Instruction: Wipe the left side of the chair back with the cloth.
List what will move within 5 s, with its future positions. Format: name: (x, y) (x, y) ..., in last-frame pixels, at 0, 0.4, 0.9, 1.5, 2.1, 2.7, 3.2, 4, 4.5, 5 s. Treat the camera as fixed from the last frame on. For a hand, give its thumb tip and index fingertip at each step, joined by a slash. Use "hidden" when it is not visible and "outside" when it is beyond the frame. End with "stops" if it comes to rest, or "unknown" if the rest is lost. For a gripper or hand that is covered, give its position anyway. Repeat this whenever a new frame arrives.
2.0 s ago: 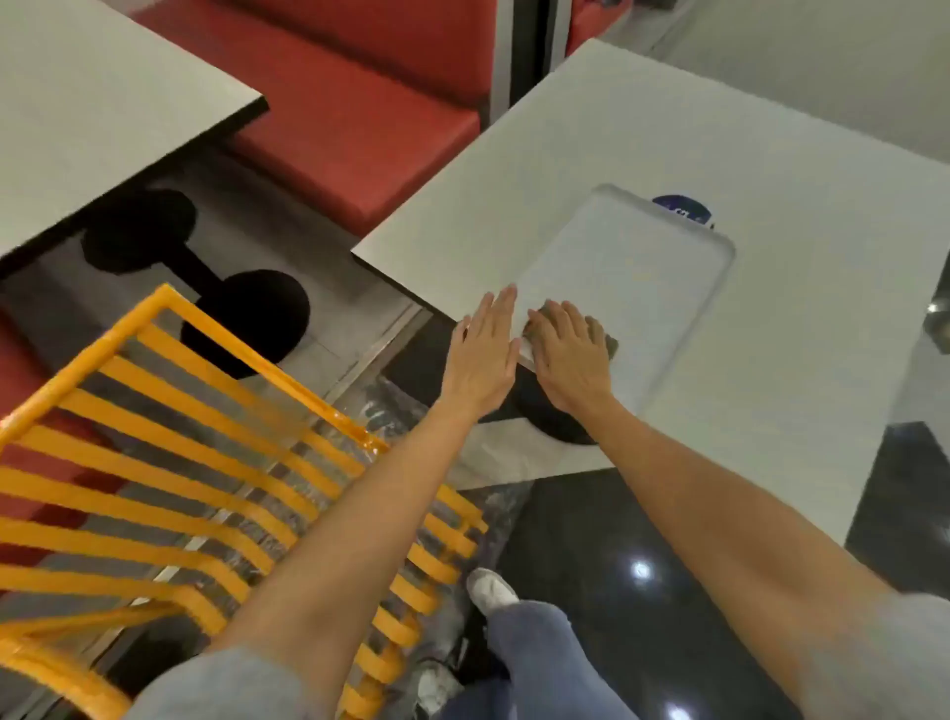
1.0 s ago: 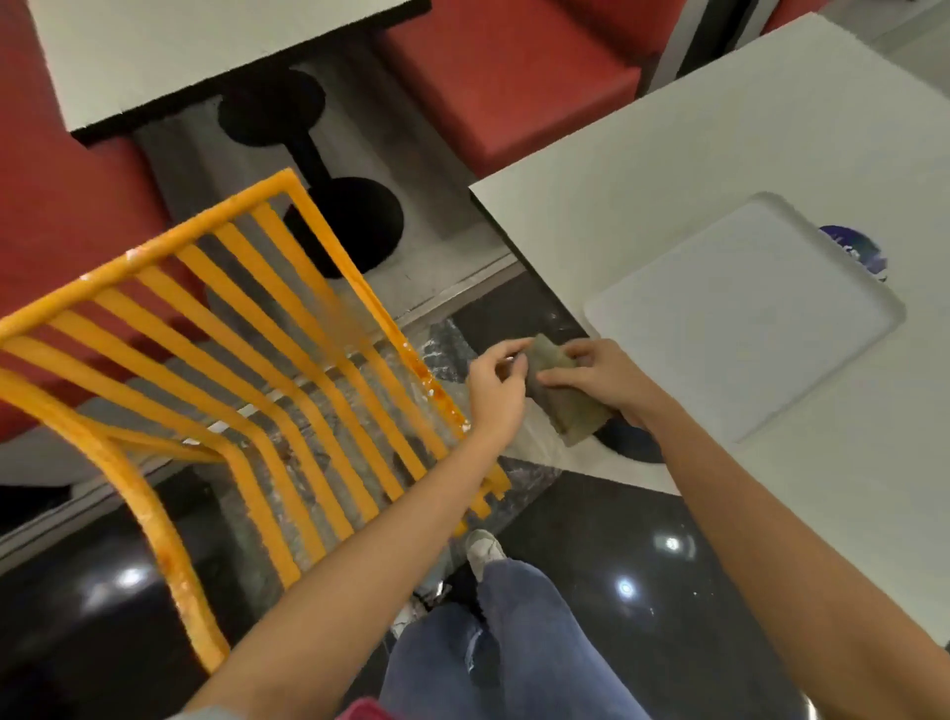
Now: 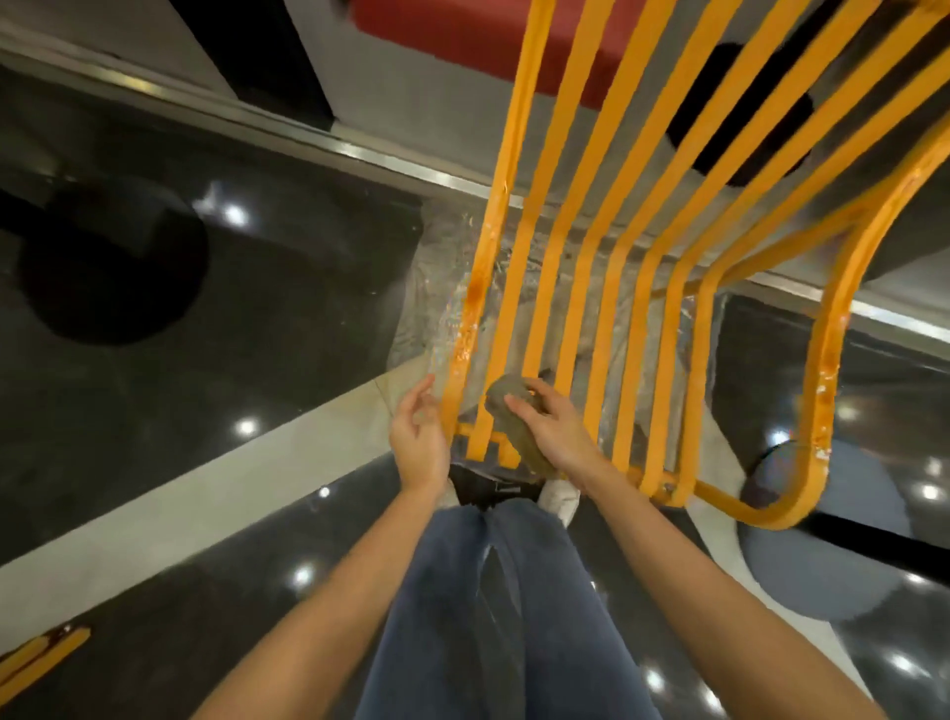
gray-green cloth: (517, 420) (467, 352) (452, 348) (464, 374) (462, 394) (468, 384) (462, 395) (462, 390) (449, 400) (499, 338)
left hand: (433, 402)/(438, 379) (444, 403)/(453, 388) (425, 407)/(447, 392) (435, 404)/(448, 394) (434, 407)/(452, 394) (433, 404)/(422, 390) (433, 406)/(424, 390) (431, 406)/(415, 396) (435, 414)/(445, 397) (440, 410)/(441, 391)
right hand: (502, 389)/(511, 381) (455, 355)/(464, 320) (449, 354)/(442, 332) (461, 379)/(449, 358) (460, 405)/(448, 376) (473, 353)/(451, 366) (467, 367)/(440, 383) (471, 370)/(459, 366) (459, 421)/(445, 384) (510, 330)/(513, 291)

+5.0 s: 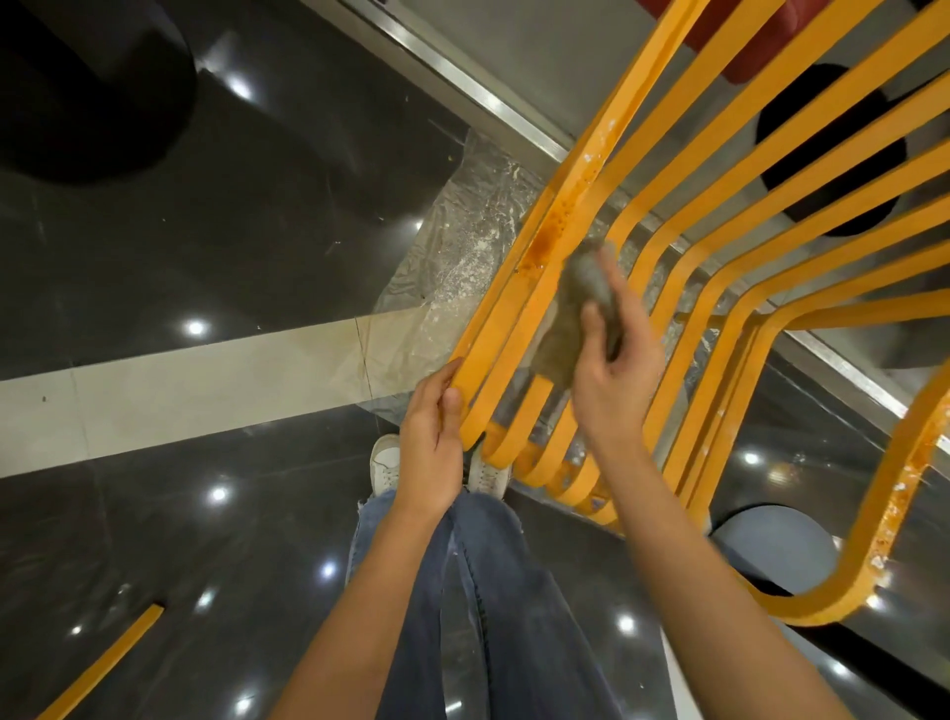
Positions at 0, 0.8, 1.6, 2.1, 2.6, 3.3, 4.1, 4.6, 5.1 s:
gray-green cloth: (574, 315) (509, 272) (502, 263) (488, 316) (500, 295) (548, 264) (516, 255) (529, 268) (528, 234)
left hand: (452, 385)/(457, 359) (480, 344)/(479, 312) (478, 349)/(422, 309) (478, 337)/(400, 300) (479, 340)/(424, 294) (472, 353)/(440, 315) (473, 350)/(439, 313) (471, 349)/(450, 315) (475, 350)/(460, 320)
right hand: (587, 308)/(608, 256) (556, 295)/(511, 259) (502, 262)/(504, 264) (490, 314)/(486, 312) (502, 324)/(519, 270) (568, 240)/(558, 235) (545, 239)/(514, 232) (517, 282)/(535, 239) (570, 262)/(529, 221)

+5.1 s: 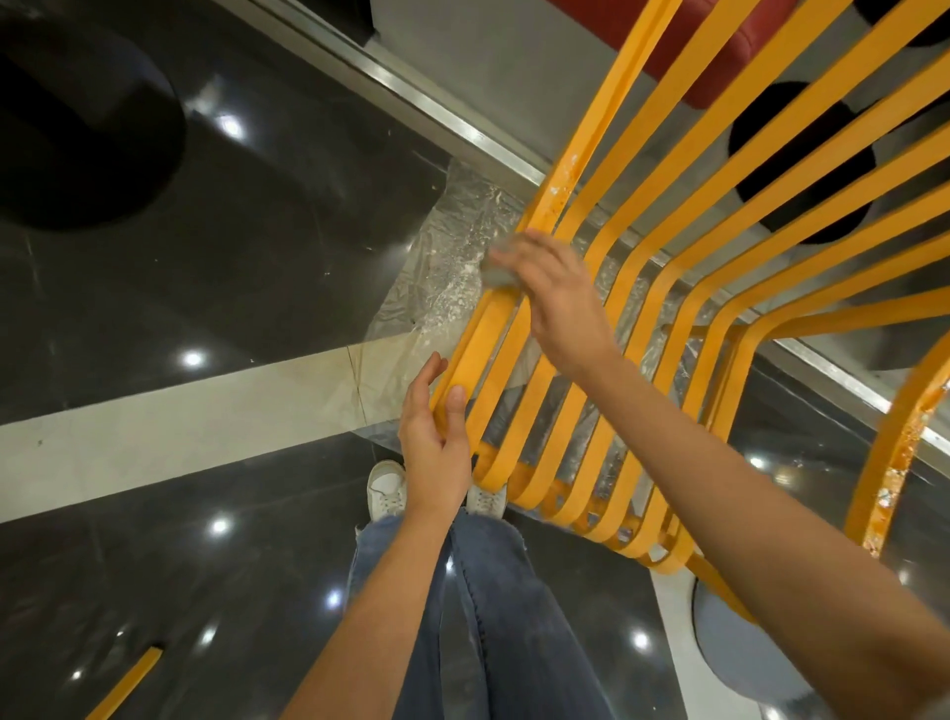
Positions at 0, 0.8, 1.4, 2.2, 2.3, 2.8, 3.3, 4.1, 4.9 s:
gray-green cloth: (503, 267) (591, 200) (542, 220) (516, 244) (536, 214) (525, 289) (490, 287) (541, 279) (538, 274)
left hand: (455, 383)/(440, 353) (496, 325)/(476, 295) (507, 293)/(483, 289) (504, 317)/(475, 325) (503, 328)/(470, 332) (501, 327)/(452, 314) (500, 328)/(446, 300) (492, 302)/(471, 296) (487, 303)/(473, 305)
right hand: (545, 292)/(502, 255) (608, 217)/(582, 176) (525, 222)/(515, 199) (508, 254)/(498, 247) (505, 199)/(521, 214) (471, 271)/(494, 268) (468, 281)/(482, 295) (562, 232)/(539, 244) (551, 249)/(533, 269)

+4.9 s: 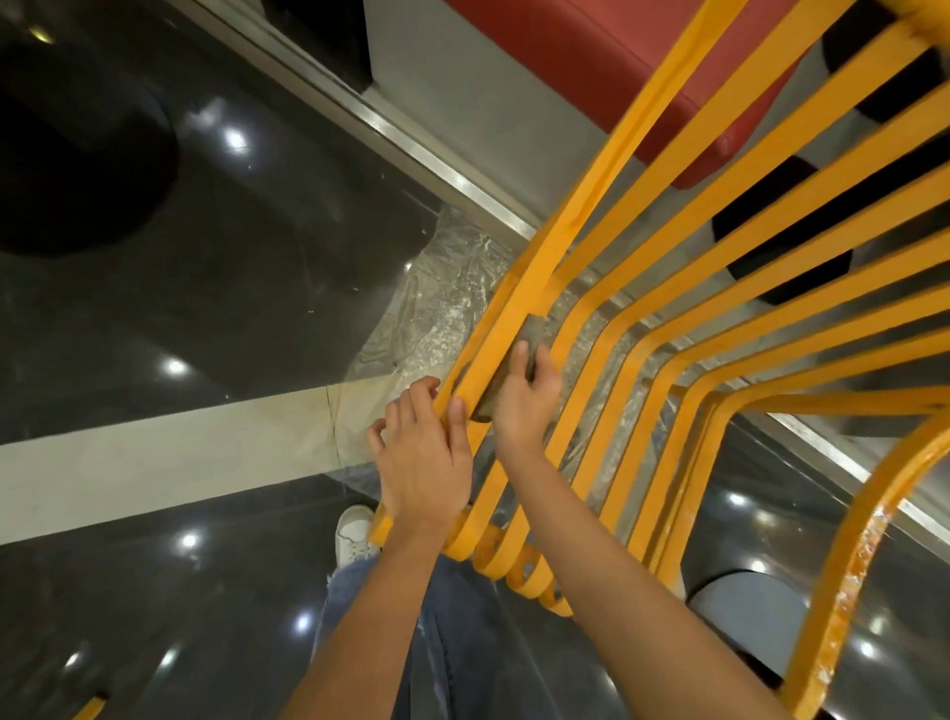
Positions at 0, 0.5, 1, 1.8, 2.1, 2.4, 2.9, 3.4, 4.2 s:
gray-green cloth: (508, 365) (479, 327) (533, 395) (432, 409) (409, 445) (417, 432) (422, 428) (492, 387) (595, 191)
left hand: (453, 395)/(441, 390) (452, 394)/(419, 373) (441, 401)/(429, 375) (434, 479)/(392, 434) (433, 484)/(365, 438) (428, 493)/(362, 447) (436, 493)/(406, 452) (442, 451)/(429, 413) (515, 321)/(505, 301)
right hand: (522, 340)/(503, 360) (522, 292)/(477, 290) (535, 368)/(529, 359) (423, 404)/(427, 410) (394, 431)/(423, 444) (418, 434)/(424, 434) (431, 453)/(406, 428) (507, 370)/(500, 350) (578, 195)/(582, 163)

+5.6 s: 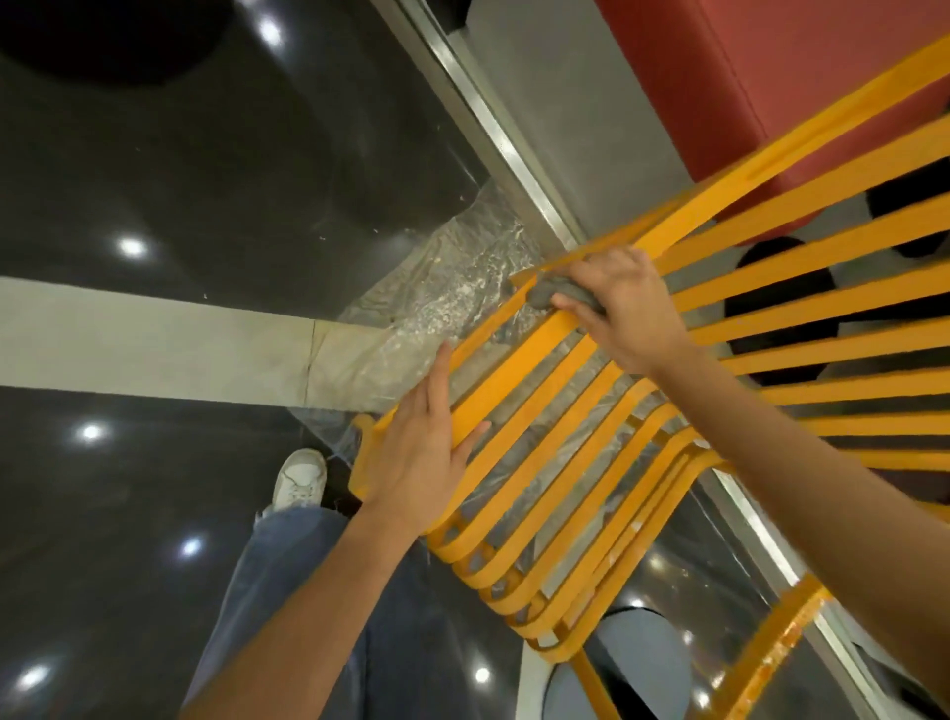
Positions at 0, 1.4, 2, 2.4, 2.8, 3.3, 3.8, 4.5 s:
gray-green cloth: (563, 292) (505, 417) (557, 353) (505, 378) (529, 387) (627, 369) (661, 215) (672, 219)
left hand: (495, 420)/(450, 335) (464, 392)/(443, 336) (465, 392)/(453, 344) (465, 394)/(454, 347) (467, 392)/(453, 345) (540, 359)/(536, 324) (559, 308)/(573, 280) (562, 312)/(575, 279)
right hand: (554, 293)/(556, 279) (519, 411)/(498, 395) (572, 354)/(541, 357) (534, 376)/(489, 356) (545, 373)/(524, 360) (658, 352)/(658, 336) (659, 264)/(662, 208) (658, 266)/(661, 209)

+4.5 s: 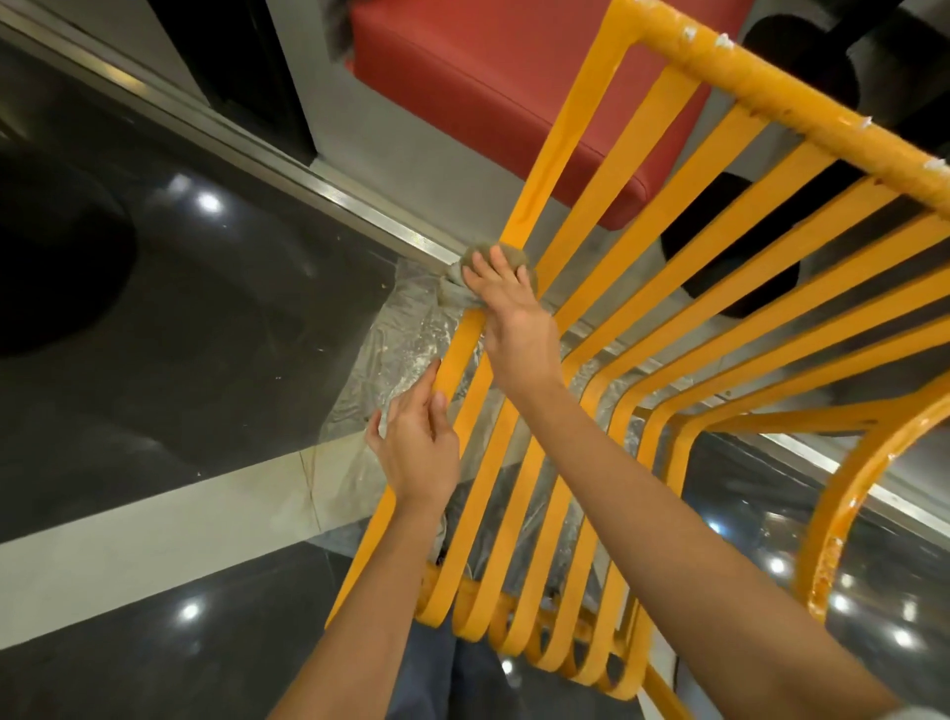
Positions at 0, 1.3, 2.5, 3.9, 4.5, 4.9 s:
gray-green cloth: (490, 273) (507, 295) (556, 172) (598, 116) (592, 109) (557, 202)
left hand: (434, 394)/(435, 360) (475, 219)/(485, 207) (486, 172)/(533, 169) (497, 101)/(569, 108) (485, 109)/(562, 113) (500, 113)/(553, 123)
right hand: (502, 314)/(476, 270) (510, 280)/(529, 256) (560, 190)/(559, 127) (602, 120)/(605, 41) (594, 118)/(594, 37) (560, 205)/(546, 151)

